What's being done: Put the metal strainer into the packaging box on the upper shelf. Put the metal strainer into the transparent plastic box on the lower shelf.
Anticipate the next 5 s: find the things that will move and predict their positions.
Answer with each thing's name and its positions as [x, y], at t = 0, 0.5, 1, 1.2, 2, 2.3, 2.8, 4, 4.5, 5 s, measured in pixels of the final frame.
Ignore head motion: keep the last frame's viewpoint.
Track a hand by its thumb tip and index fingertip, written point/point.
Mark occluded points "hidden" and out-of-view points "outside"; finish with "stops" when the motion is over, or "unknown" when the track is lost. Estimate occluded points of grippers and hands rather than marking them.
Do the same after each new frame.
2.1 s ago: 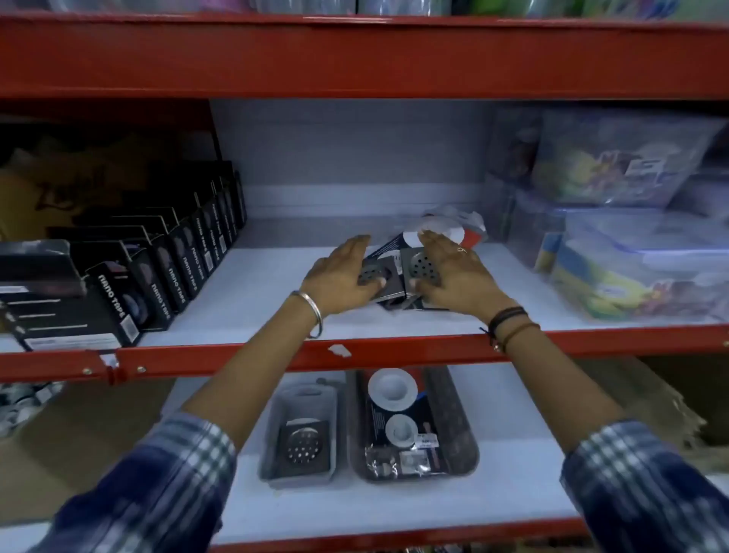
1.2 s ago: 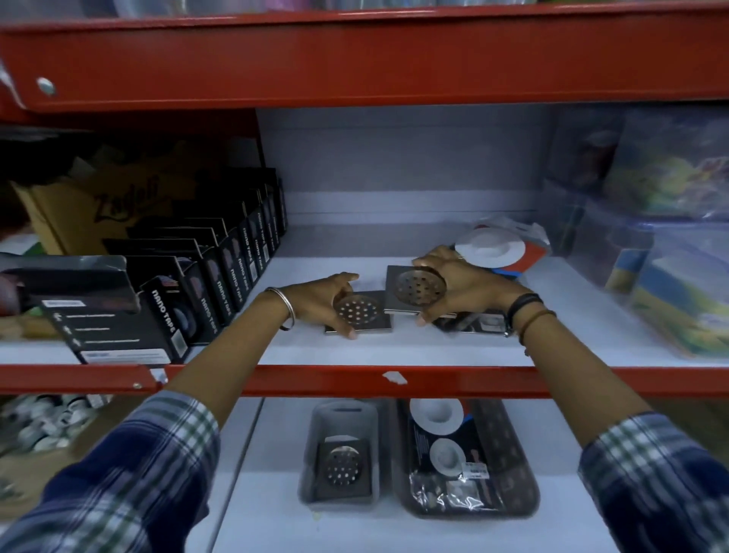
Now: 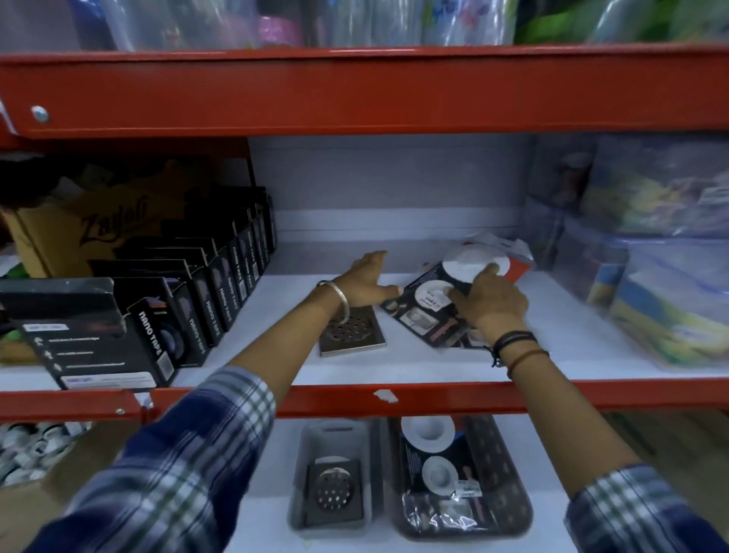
square metal strainer: [351, 330] [351, 330] [351, 330] [351, 330] [345, 330] [346, 325] [344, 311] [326, 484] [312, 505] [312, 505]
black and orange strainer package: [453, 290] [466, 274] [472, 309] stops
left hand: [401, 291]/[383, 250] [439, 287]/[425, 285] [457, 301]/[442, 325] [460, 307]/[441, 337] [286, 336]/[272, 295] [281, 336]/[268, 294] [281, 338]/[269, 295] [279, 348]/[262, 299] [281, 354]/[267, 302] [281, 354]/[268, 301]
right hand: [449, 287]/[494, 266] [511, 279]/[504, 276] [499, 309]/[513, 317] [500, 324]/[515, 328] [352, 355]/[351, 294] [348, 350]/[339, 302] [345, 345]/[344, 292] [326, 503]/[330, 451] [335, 387]/[332, 339] [334, 346]/[347, 305]

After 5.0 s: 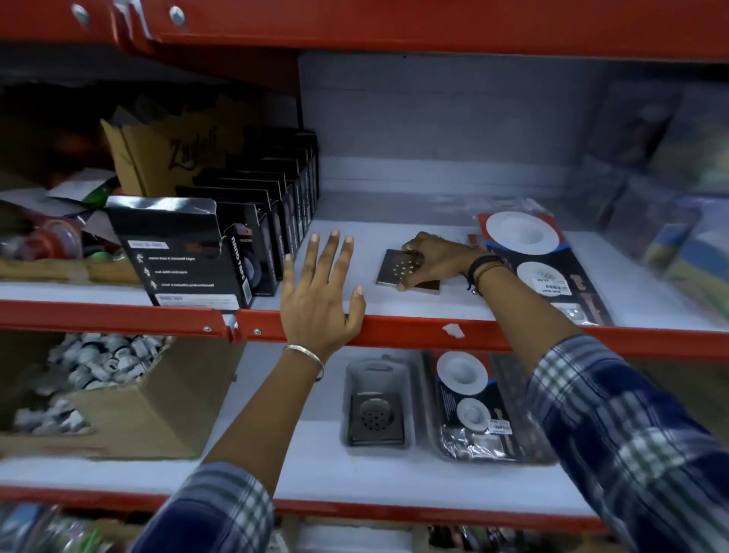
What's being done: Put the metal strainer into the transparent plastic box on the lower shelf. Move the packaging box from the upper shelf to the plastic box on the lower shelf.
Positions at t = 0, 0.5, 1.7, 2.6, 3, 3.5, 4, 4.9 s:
square metal strainer: [408, 270] [425, 287] [375, 408] hidden hidden [380, 411] stops
black and orange strainer package: [535, 265] [535, 265] [535, 265] [541, 263] [567, 253] [560, 463] [511, 447] [502, 426]
black and orange strainer package: hidden hidden hidden hidden hidden [570, 293] [570, 293] [538, 278]
left hand: [355, 288]/[343, 238] [357, 287]/[346, 242] [353, 286]/[345, 240] [538, 302]/[503, 277] [555, 305]/[518, 269] [530, 552]/[510, 520] [488, 498]/[459, 462] [500, 292]/[479, 282]
right hand: [396, 287]/[404, 251] [423, 316]/[409, 266] [368, 418]/[376, 385] [580, 293]/[592, 288] [626, 255]/[619, 276] [649, 517]/[652, 523] [569, 487]/[566, 469] [571, 284]/[581, 288]

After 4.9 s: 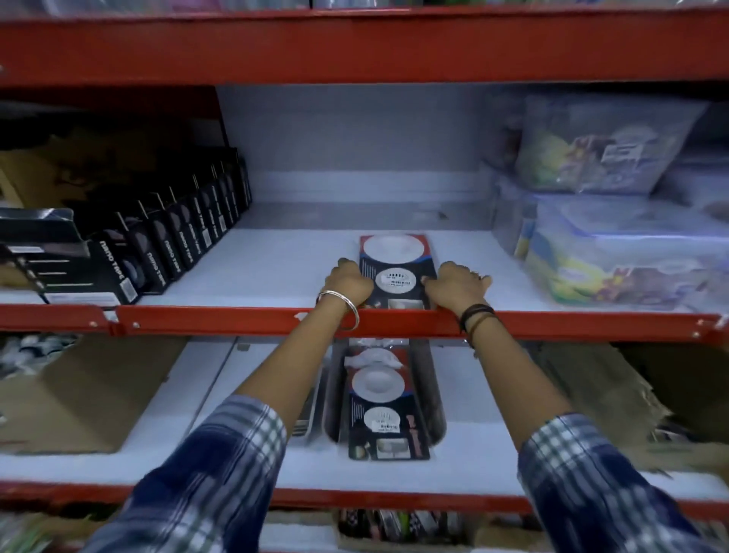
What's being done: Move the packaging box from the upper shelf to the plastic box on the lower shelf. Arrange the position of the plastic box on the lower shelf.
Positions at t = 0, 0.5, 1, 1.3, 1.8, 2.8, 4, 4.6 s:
square metal strainer: [288, 403] [288, 403] [288, 403] [288, 403] [288, 403] [284, 420] [285, 411] [285, 411]
black and orange strainer package: [395, 270] [395, 294] [370, 496] [382, 441] [383, 394] [390, 402] [379, 381] [377, 385]
small transparent plastic box: [308, 408] [308, 408] [308, 408] [308, 408] [308, 408] [291, 404] [283, 394] [284, 397]
left hand: [360, 284]/[349, 276] [359, 315]/[351, 313] [333, 540]/[328, 518] [342, 469]/[329, 453] [360, 427]/[354, 411] [274, 434]/[290, 386] [367, 398]/[362, 387] [285, 457]/[284, 423]
right hand: [426, 275]/[442, 279] [444, 291]/[456, 298] [430, 519]/[435, 523] [429, 463]/[428, 456] [408, 405]/[419, 390] [282, 433]/[294, 399] [391, 390]/[416, 380] [357, 442]/[357, 439]

